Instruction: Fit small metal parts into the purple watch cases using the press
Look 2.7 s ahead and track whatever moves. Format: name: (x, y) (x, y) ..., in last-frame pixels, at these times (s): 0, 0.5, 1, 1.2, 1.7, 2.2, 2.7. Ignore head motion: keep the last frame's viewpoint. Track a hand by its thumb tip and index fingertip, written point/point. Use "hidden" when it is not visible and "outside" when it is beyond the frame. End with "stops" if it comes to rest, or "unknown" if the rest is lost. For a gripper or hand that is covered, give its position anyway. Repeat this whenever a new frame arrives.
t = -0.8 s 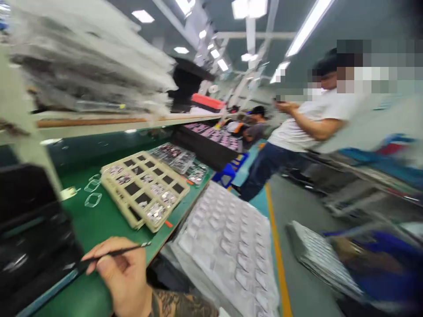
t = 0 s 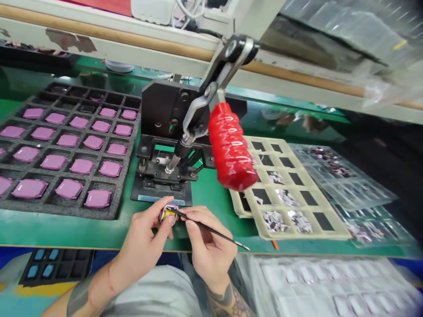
black tweezers: (208, 228) (219, 222) (320, 212) (214, 201) (209, 200) stops
purple watch case: (169, 214) (165, 211) (164, 212) (167, 216) (169, 218) (170, 214) (175, 222)
small metal part: hidden hidden hidden hidden hidden (291, 179) (191, 215)
left hand: (173, 215)/(175, 200) (169, 211)/(169, 193) (165, 211)/(164, 192) (168, 213)/(164, 193) (174, 219)/(169, 207) (172, 218)/(172, 210) (180, 225)/(182, 227)
right hand: (189, 219)/(186, 217) (207, 219)/(206, 212) (270, 206)/(264, 205) (223, 198)/(212, 189) (297, 180)/(285, 174) (295, 190)/(277, 179) (188, 215)/(194, 210)

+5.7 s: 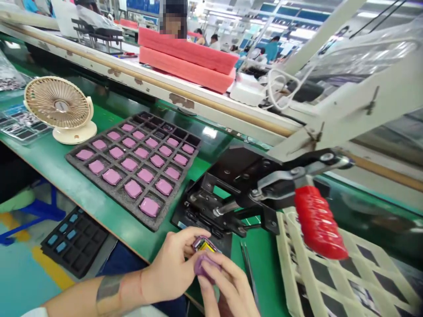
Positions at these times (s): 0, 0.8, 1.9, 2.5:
red-handled press lever: (319, 222) (319, 222) outside (375, 75)
purple watch case: (206, 247) (209, 250) (205, 264) (189, 257)
purple watch case: hidden hidden (208, 213) (200, 210)
purple watch back cover: (206, 266) (209, 254) (205, 262) (189, 256)
left hand: (214, 254)/(213, 238) (203, 249)/(210, 238) (210, 282)/(210, 264) (182, 262)/(197, 247)
right hand: (204, 272)/(201, 261) (221, 269)/(220, 249) unknown

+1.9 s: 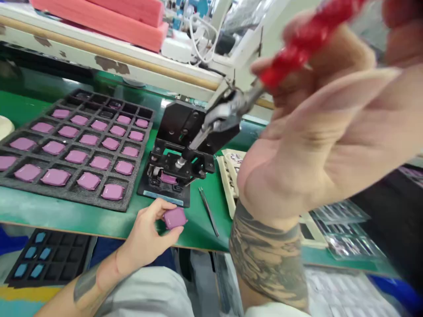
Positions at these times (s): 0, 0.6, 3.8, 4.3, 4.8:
black tweezers: (209, 211) (209, 211) (230, 242) (206, 234) (201, 223)
red-handled press lever: (311, 37) (254, 25) stops
purple watch case: (174, 218) (160, 220) hidden hidden hidden
purple watch back cover: (174, 217) (160, 219) hidden hidden hidden
left hand: (180, 230)/(178, 217) (156, 226)/(164, 209) unknown

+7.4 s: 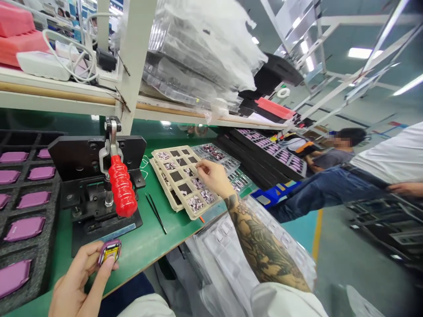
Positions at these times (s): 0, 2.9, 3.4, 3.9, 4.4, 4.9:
purple watch case: (110, 253) hidden (105, 249) (94, 248) (107, 251) (105, 257)
purple watch back cover: hidden hidden (183, 254) (95, 246) (108, 254) (105, 257)
right hand: (197, 169)/(195, 169) (216, 225)/(220, 220) (186, 259)/(182, 248) (112, 253)/(102, 237) (116, 247)/(105, 247) (125, 239)/(118, 226)

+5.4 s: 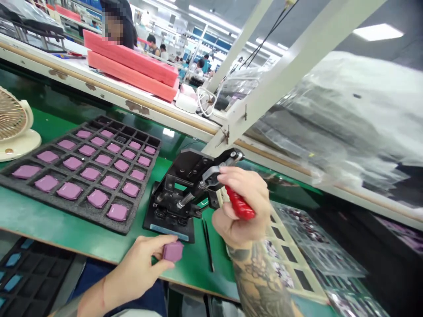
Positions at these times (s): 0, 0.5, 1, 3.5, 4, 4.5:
black tweezers: (208, 245) (208, 245) (208, 245) hidden (222, 260) (196, 258)
red-handled press lever: (239, 203) (286, 122) stops
purple watch case: (172, 252) (160, 265) (160, 239) hidden hidden hidden
purple watch case: hidden hidden hidden hidden (132, 228) (162, 240)
purple watch back cover: (172, 252) (160, 265) (160, 239) hidden hidden hidden
left hand: (167, 261)/(176, 239) (155, 266)/(165, 250) (156, 245)/(164, 228) (124, 121)/(120, 118) (138, 220)/(143, 212) (165, 243)/(166, 231)
right hand: (238, 203)/(236, 172) (188, 237)/(179, 225) (176, 224)/(171, 208) unknown

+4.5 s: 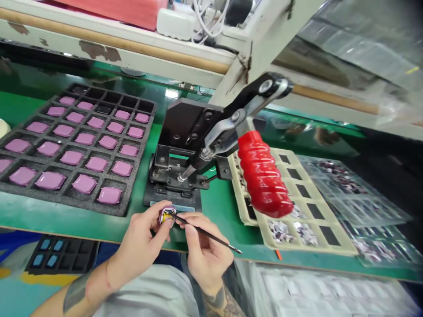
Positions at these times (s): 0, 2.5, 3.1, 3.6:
black tweezers: (206, 232) (222, 216) stops
purple watch back cover: hidden (330, 313) (180, 230) (170, 213)
left hand: (171, 219)/(172, 206) (175, 230)/(170, 212) (172, 215)/(170, 201) (169, 218)/(175, 198)
right hand: (188, 225)/(187, 222) (323, 296)/(317, 298) (186, 231)/(185, 219) (174, 222)/(171, 209)

